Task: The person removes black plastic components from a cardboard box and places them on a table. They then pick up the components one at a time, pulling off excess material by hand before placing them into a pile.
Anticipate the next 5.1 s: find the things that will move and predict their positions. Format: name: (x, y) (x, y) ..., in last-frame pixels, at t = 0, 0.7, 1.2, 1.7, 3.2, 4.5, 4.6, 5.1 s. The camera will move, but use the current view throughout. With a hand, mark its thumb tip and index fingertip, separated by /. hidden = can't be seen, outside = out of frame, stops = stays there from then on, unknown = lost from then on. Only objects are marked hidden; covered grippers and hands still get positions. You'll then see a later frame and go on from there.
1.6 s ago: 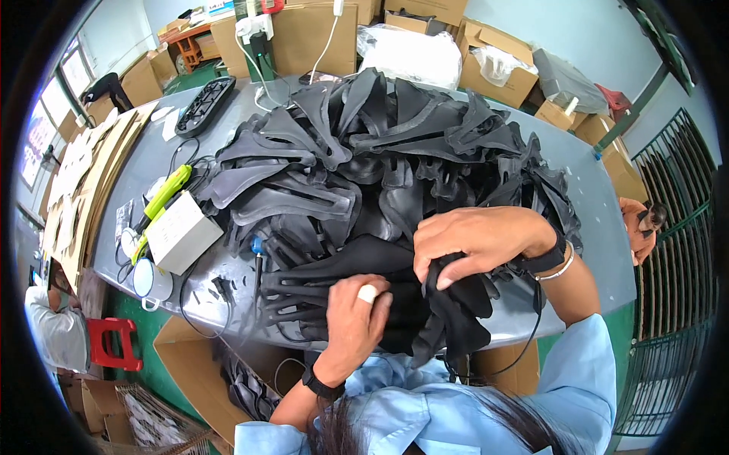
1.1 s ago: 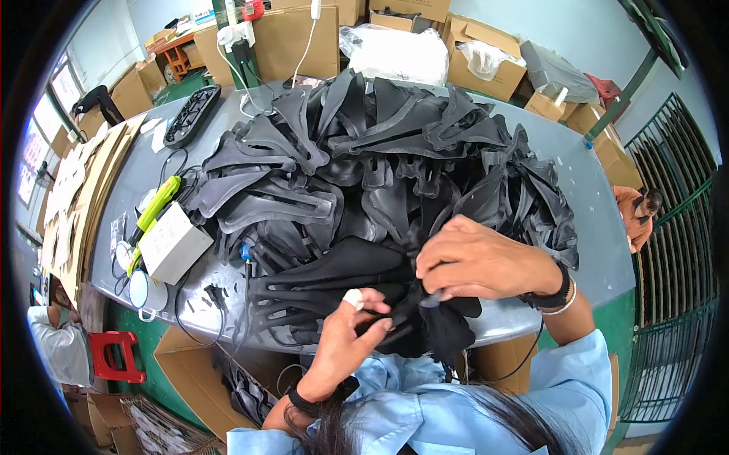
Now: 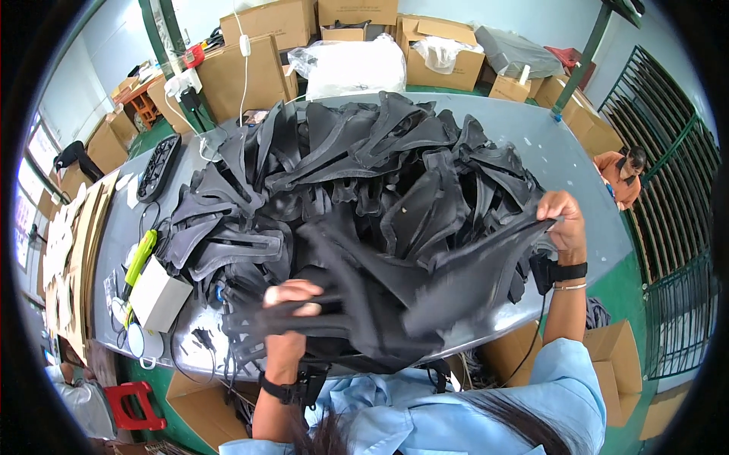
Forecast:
black forked plastic piece: (473, 279) (286, 151) (264, 166) (264, 166) hidden hidden hidden hidden
black forked plastic piece: (364, 273) (354, 289) (365, 311) (385, 58) (232, 174) hidden hidden hidden
black forked plastic piece: (347, 332) (351, 342) (320, 343) (170, 193) (174, 212) (174, 212) (174, 212) hidden
black forked plastic piece: hidden hidden hidden (332, 330) (365, 344) (357, 258) (380, 241) (310, 113)
black forked plastic piece: hidden hidden hidden hidden (329, 345) (259, 375) (224, 376) (188, 216)
left hand: (320, 308)/(307, 299) (335, 344)/(334, 339) (309, 362)/(315, 357) (141, 233)/(132, 212) (343, 319)/(332, 300) (207, 379)/(185, 345) (150, 367)/(132, 337) (235, 222)/(228, 208)
right hand: (549, 228)/(550, 217) (364, 195)/(340, 169) (413, 281)/(411, 251) (450, 74)/(468, 71) (343, 339)/(332, 318) (355, 164)/(354, 152) (391, 126)/(391, 108) (305, 158)/(329, 153)

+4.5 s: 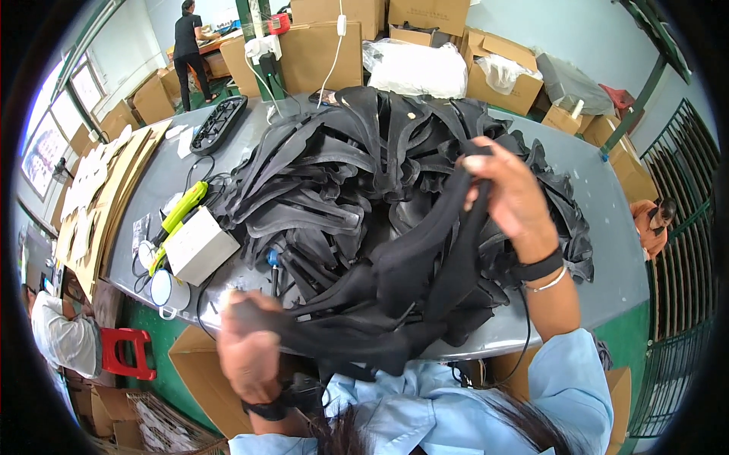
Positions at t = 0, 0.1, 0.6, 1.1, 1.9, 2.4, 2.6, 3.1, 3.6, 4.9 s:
black forked plastic piece: (439, 245) (461, 233) (431, 104) (469, 129) (469, 129) (469, 129) (469, 129) hidden hidden hidden
black forked plastic piece: (330, 339) (281, 338) (280, 170) (294, 229) (273, 300) (310, 257) (291, 248) (385, 117) (383, 124) (383, 124)
black forked plastic piece: hidden hidden hidden hidden hidden hidden hidden (358, 293) (348, 310) (465, 127)
black forked plastic piece: hidden hidden hidden hidden hidden hidden hidden (362, 327) (349, 334) (241, 168)
left hand: (269, 337)/(247, 297) (198, 314)/(180, 279) (325, 186)/(324, 171) (374, 275)/(376, 260) (378, 288)/(375, 283) (348, 282)/(341, 280) (351, 273)/(348, 270) (249, 286)/(250, 284) (301, 320)/(291, 312) (127, 306)/(108, 272)
right hand: (473, 158)/(465, 148) (508, 135)/(501, 119) (436, 141)/(466, 142) (416, 282)/(412, 280) (394, 281)/(405, 268) (416, 290)/(431, 302) (390, 288)/(409, 274) (423, 126)/(424, 124) (334, 327)/(300, 273) (438, 145)/(431, 118)

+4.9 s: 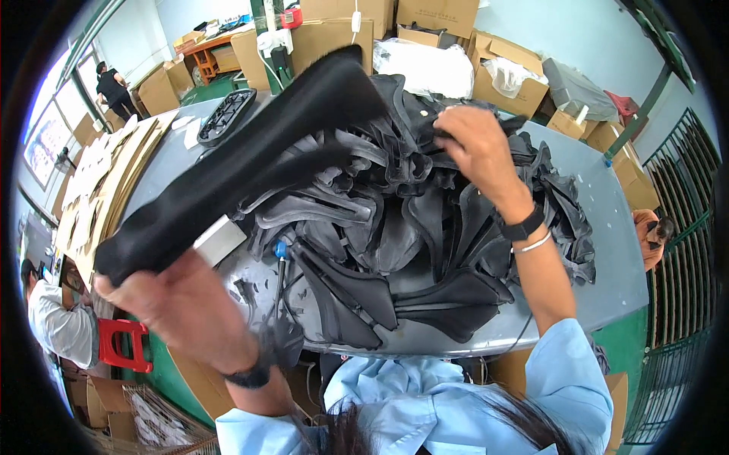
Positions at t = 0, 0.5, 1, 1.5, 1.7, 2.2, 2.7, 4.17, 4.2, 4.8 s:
black forked plastic piece: (256, 154) (285, 161) (260, 212) (252, 222) (229, 174) (280, 160) (280, 160) hidden hidden hidden
black forked plastic piece: (450, 293) (464, 291) (461, 264) (470, 238) (467, 240) (455, 228) (432, 236) (496, 241) (494, 243) (362, 120)
black forked plastic piece: (453, 318) (445, 318) (441, 336) (511, 325) (516, 320) (485, 336) (525, 342) (547, 324) (554, 322) (599, 160)
left hand: (128, 297)/(108, 260) (304, 229)/(294, 219) (271, 273)/(262, 275) (255, 279)/(254, 273) (244, 230)/(245, 228) (401, 272)/(399, 269) (446, 292)/(448, 277) (466, 282)/(460, 273) (464, 284)/(460, 275) (333, 155)/(321, 143)
right hand: (446, 142)/(441, 115) (414, 312)/(410, 289) (444, 338)/(440, 323) (505, 326)/(501, 305) (510, 326)/(506, 302) (483, 349)/(472, 332) (520, 350)/(515, 336) (558, 316)/(553, 297) (560, 316)/(554, 299) (605, 151)/(621, 156)

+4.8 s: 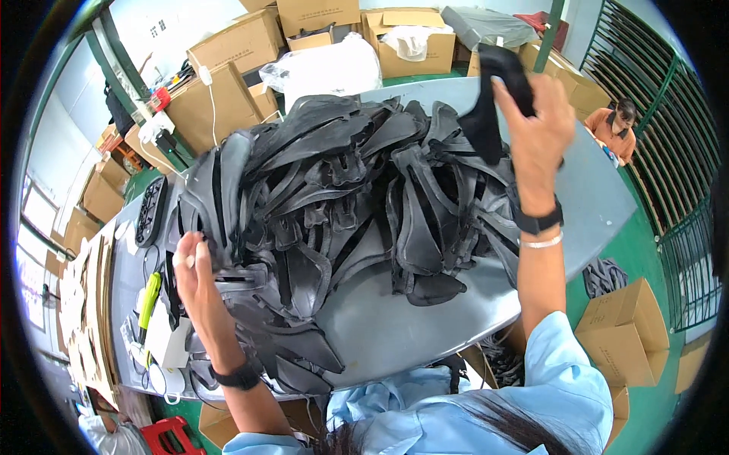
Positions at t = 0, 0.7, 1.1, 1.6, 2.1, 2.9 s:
black forked plastic piece: (496, 100) (442, 161) (446, 179) (449, 192) stops
black forked plastic piece: (294, 353) (294, 353) (284, 354) (339, 347) (362, 364) (275, 435)
black forked plastic piece: hidden hidden (296, 354) (301, 339) (321, 340) (289, 378)
left hand: (198, 248)/(194, 235) (274, 347)/(256, 344) (275, 360)/(256, 356) (350, 372)/(337, 367) (328, 351)/(304, 350) (307, 454)/(301, 435)
right hand: (495, 87)/(520, 82) (444, 205)/(434, 193) (468, 217)/(455, 198) (362, 359)/(335, 299) (374, 359)/(351, 337) outside

